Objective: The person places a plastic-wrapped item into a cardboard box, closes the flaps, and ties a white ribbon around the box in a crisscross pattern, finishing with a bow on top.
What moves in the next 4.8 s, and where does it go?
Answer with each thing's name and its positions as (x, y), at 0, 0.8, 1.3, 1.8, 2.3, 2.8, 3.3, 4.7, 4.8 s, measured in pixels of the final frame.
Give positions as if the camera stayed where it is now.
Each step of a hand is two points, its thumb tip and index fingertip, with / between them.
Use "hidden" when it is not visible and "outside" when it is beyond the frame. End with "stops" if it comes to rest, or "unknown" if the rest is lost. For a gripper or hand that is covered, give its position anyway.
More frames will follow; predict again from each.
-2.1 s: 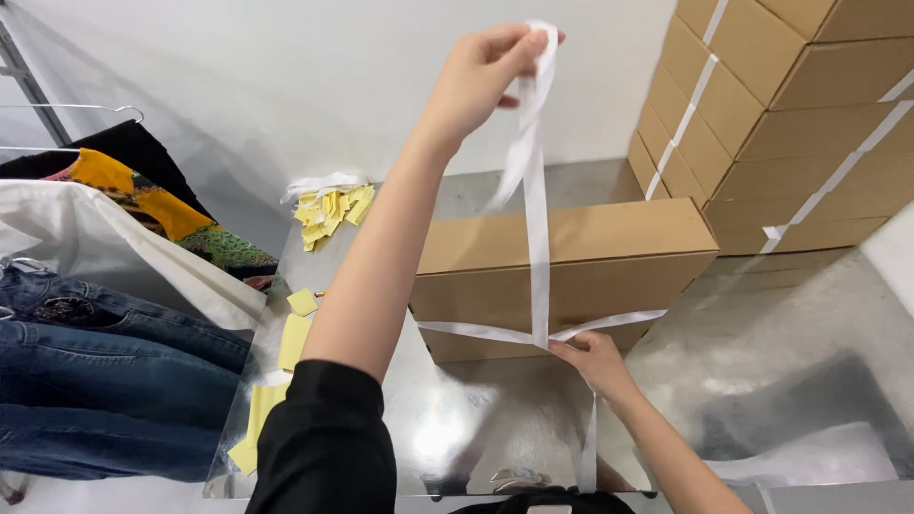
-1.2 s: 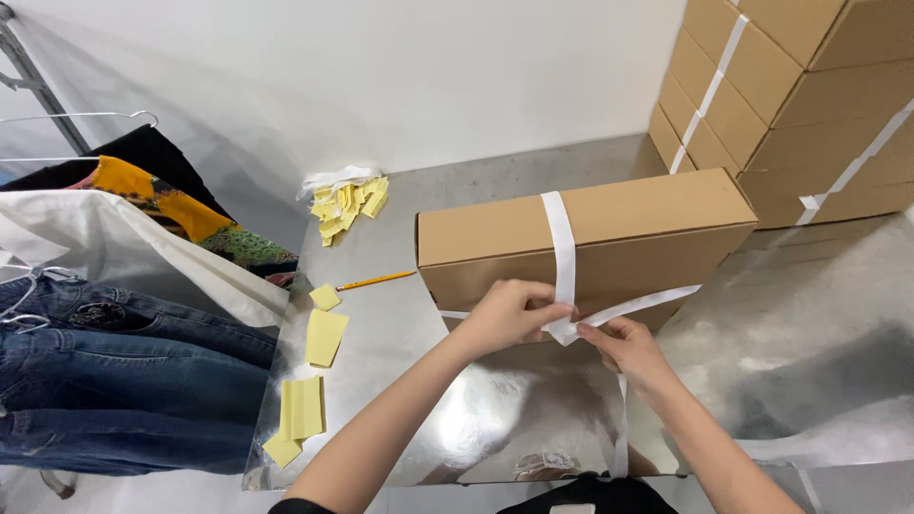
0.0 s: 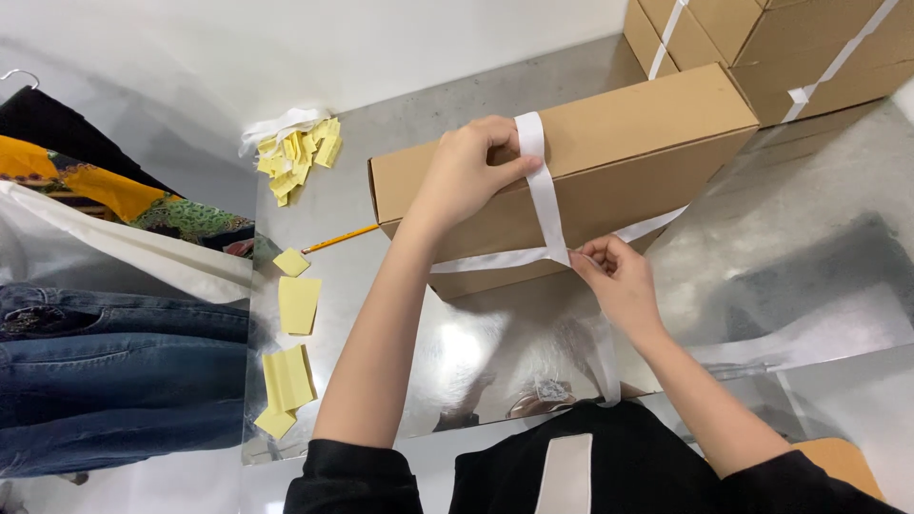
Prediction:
brown cardboard box: (564, 178) (564, 178) (564, 178) (564, 178) (564, 176) (566, 174) (565, 175) (493, 298) (493, 326)
white ribbon: (557, 250) (547, 235) (549, 234) (546, 235) (551, 235) (556, 239) (553, 238) (328, 275) (336, 295)
left hand: (535, 167)/(523, 165) (528, 135)/(515, 145) (531, 124)/(515, 136) (525, 122)/(536, 114) (587, 152)/(534, 119) (589, 152)/(537, 117) (596, 187)/(534, 113) (344, 357)/(372, 244) (346, 383)/(377, 271)
right hand: (572, 257)/(581, 256) (540, 255)/(535, 262) (535, 261)/(529, 263) (527, 267)/(519, 270) (541, 283)/(541, 302) (556, 300)/(552, 318) (539, 283)/(532, 282) (565, 201)/(552, 180) (576, 161)/(560, 152)

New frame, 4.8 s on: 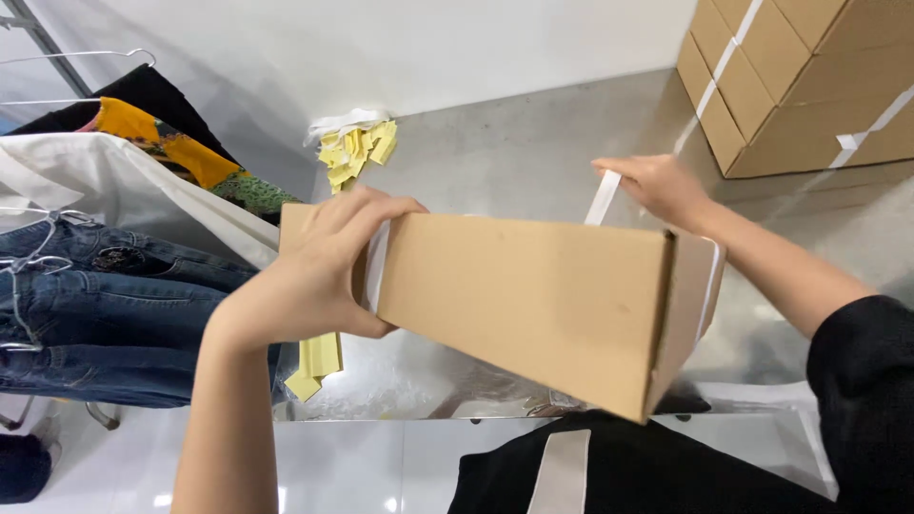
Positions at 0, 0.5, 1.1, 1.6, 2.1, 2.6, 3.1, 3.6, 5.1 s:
brown cardboard box: (514, 303) (567, 285) (621, 254) (622, 246) (622, 246) (624, 245) (621, 242) (609, 248) (592, 218)
white ribbon: (377, 266) (548, 238) (606, 245) (614, 244) (614, 244) (617, 245) (616, 243) (602, 247) (578, 234)
left hand: (383, 323)/(423, 229) (524, 332)/(567, 286) (620, 328)/(639, 314) (586, 282)/(587, 268) (495, 245)/(508, 262) (491, 249)/(496, 255) (505, 237)/(495, 249) (495, 234)/(493, 250) (569, 299)/(562, 303)
right hand: (611, 176)/(596, 165) (590, 149)/(577, 145) (640, 258)/(621, 248) (638, 368)/(627, 360) (765, 202)/(746, 202) (736, 226)/(728, 257) (752, 236)/(744, 277) (734, 242)/(724, 279) (599, 164)/(587, 163)

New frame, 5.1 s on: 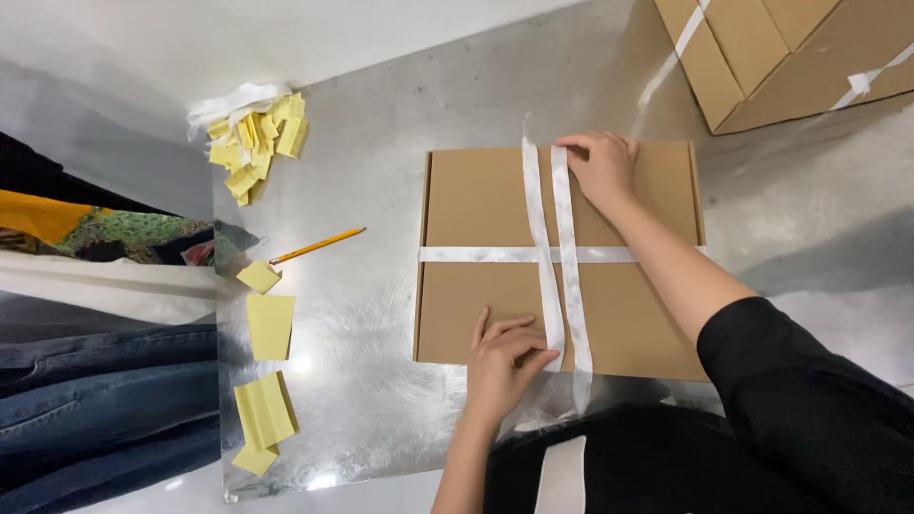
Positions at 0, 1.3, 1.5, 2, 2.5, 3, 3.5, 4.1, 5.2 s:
white ribbon: (554, 254) (569, 258) (573, 259) (570, 257) (570, 262) (568, 270) (556, 288) stops
left hand: (555, 354)/(546, 358) (577, 321)/(573, 310) (573, 300)/(569, 286) (556, 169)/(548, 164) (553, 151)/(546, 163) (526, 160)/(534, 159) (506, 157)/(490, 151) (548, 318)/(555, 309) (560, 300)/(550, 279)
right hand: (568, 149)/(554, 148) (579, 183)/(571, 171) (602, 204)/(594, 190) (584, 330)/(567, 350) (592, 382)/(588, 416) (598, 393)/(604, 427) (658, 285)/(634, 291) (567, 236)/(572, 227) (565, 247)/(571, 238)

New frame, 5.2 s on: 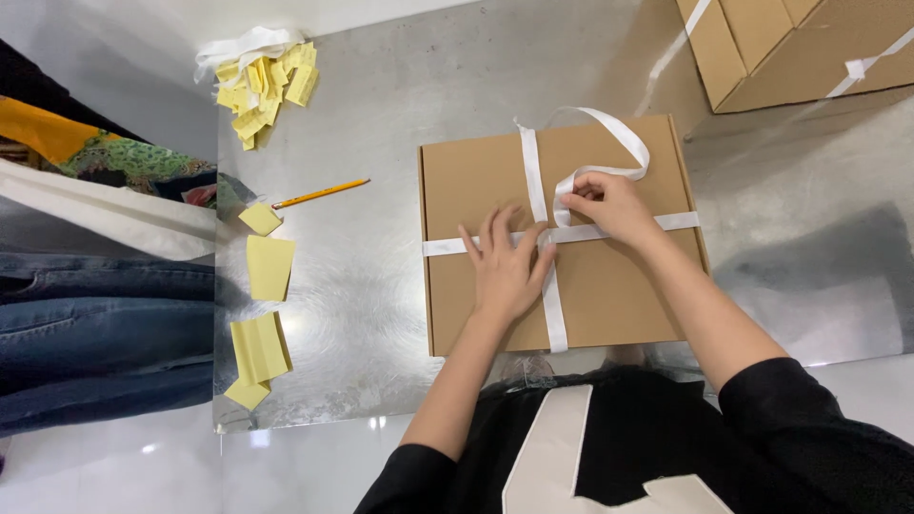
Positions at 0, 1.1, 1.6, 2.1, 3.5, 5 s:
white ribbon: (551, 236) (563, 233) (558, 233) (561, 235) (565, 243) (581, 241)
left hand: (552, 248)/(545, 228) (560, 211)/(555, 226) (565, 250)/(555, 236) (564, 254)/(561, 250) (550, 275)/(534, 264) (535, 288)/(549, 276)
right hand: (561, 203)/(567, 196) (563, 198)/(564, 190) (560, 210)/(565, 207) (570, 219)/(569, 207) (610, 376)/(583, 359) (588, 303)/(565, 296)

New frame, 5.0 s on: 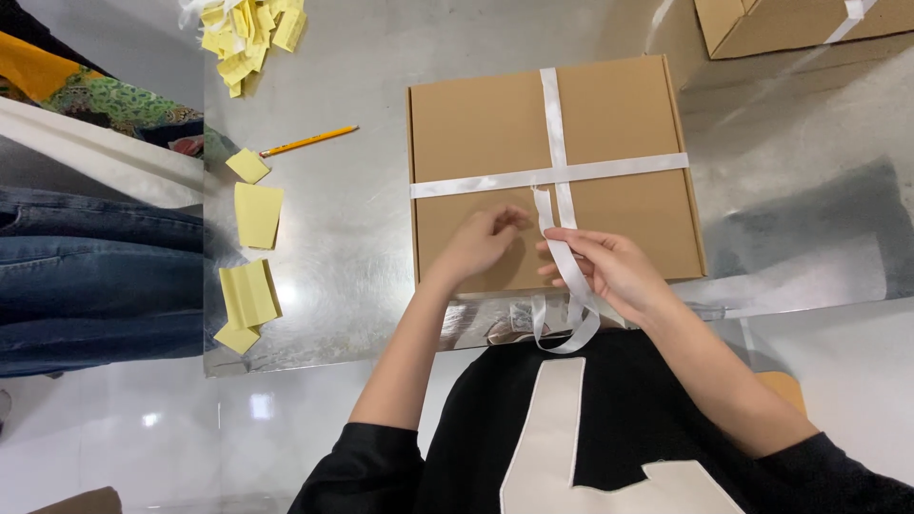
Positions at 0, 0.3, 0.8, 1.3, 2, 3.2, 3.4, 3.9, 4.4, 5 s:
white ribbon: (560, 177) (555, 178) (552, 178) (545, 181) (542, 177) (550, 180) (551, 177) (547, 182) (546, 220) (542, 223)
left hand: (516, 230)/(530, 220) (508, 214)/(525, 205) (517, 213)/(530, 197) (526, 168)/(516, 159) (531, 121)/(523, 114) (573, 194)/(574, 208) (571, 206)/(569, 227) (546, 213)/(545, 229) (499, 243)/(531, 234) (499, 241)/(534, 233)
right hand: (565, 238)/(544, 235) (550, 223)/(535, 218) (542, 225)/(528, 217) (521, 214)/(517, 198) (531, 73)/(530, 89) (537, 75)/(534, 91) (538, 75)/(536, 93) (573, 71)/(569, 89) (631, 205)/(621, 224) (598, 232)/(606, 220)

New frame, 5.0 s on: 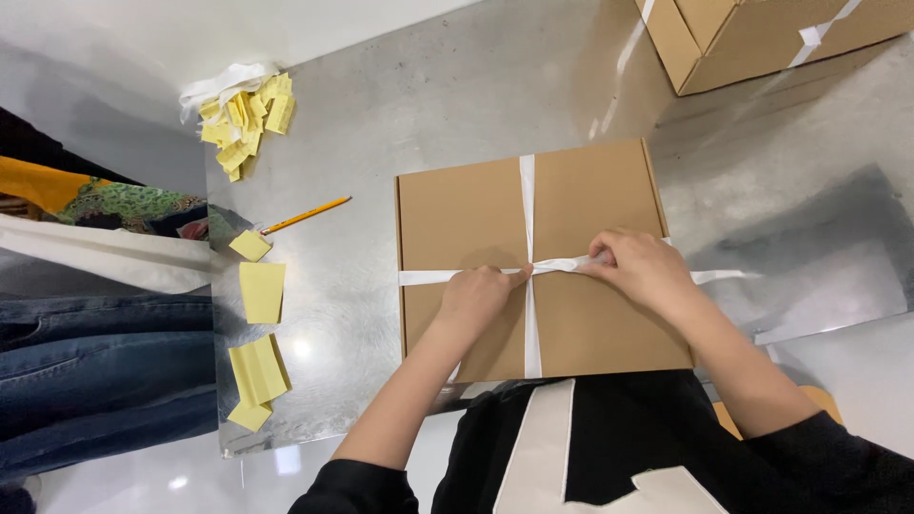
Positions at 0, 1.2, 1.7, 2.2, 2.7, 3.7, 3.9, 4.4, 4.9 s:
left hand: (492, 290)/(525, 278) (526, 243)/(521, 259) (530, 250)/(532, 271) (532, 262)/(541, 261) (535, 276)/(547, 258) (540, 268)/(540, 257) (538, 267)/(525, 248) (539, 270)/(542, 257) (538, 276)/(547, 272)
right hand: (586, 273)/(593, 260) (563, 258)/(558, 279) (545, 252)/(543, 275) (540, 263)/(529, 260) (535, 269)/(518, 263) (537, 274)/(528, 239) (539, 275)/(528, 239) (548, 275)/(537, 241) (555, 263)/(547, 226)

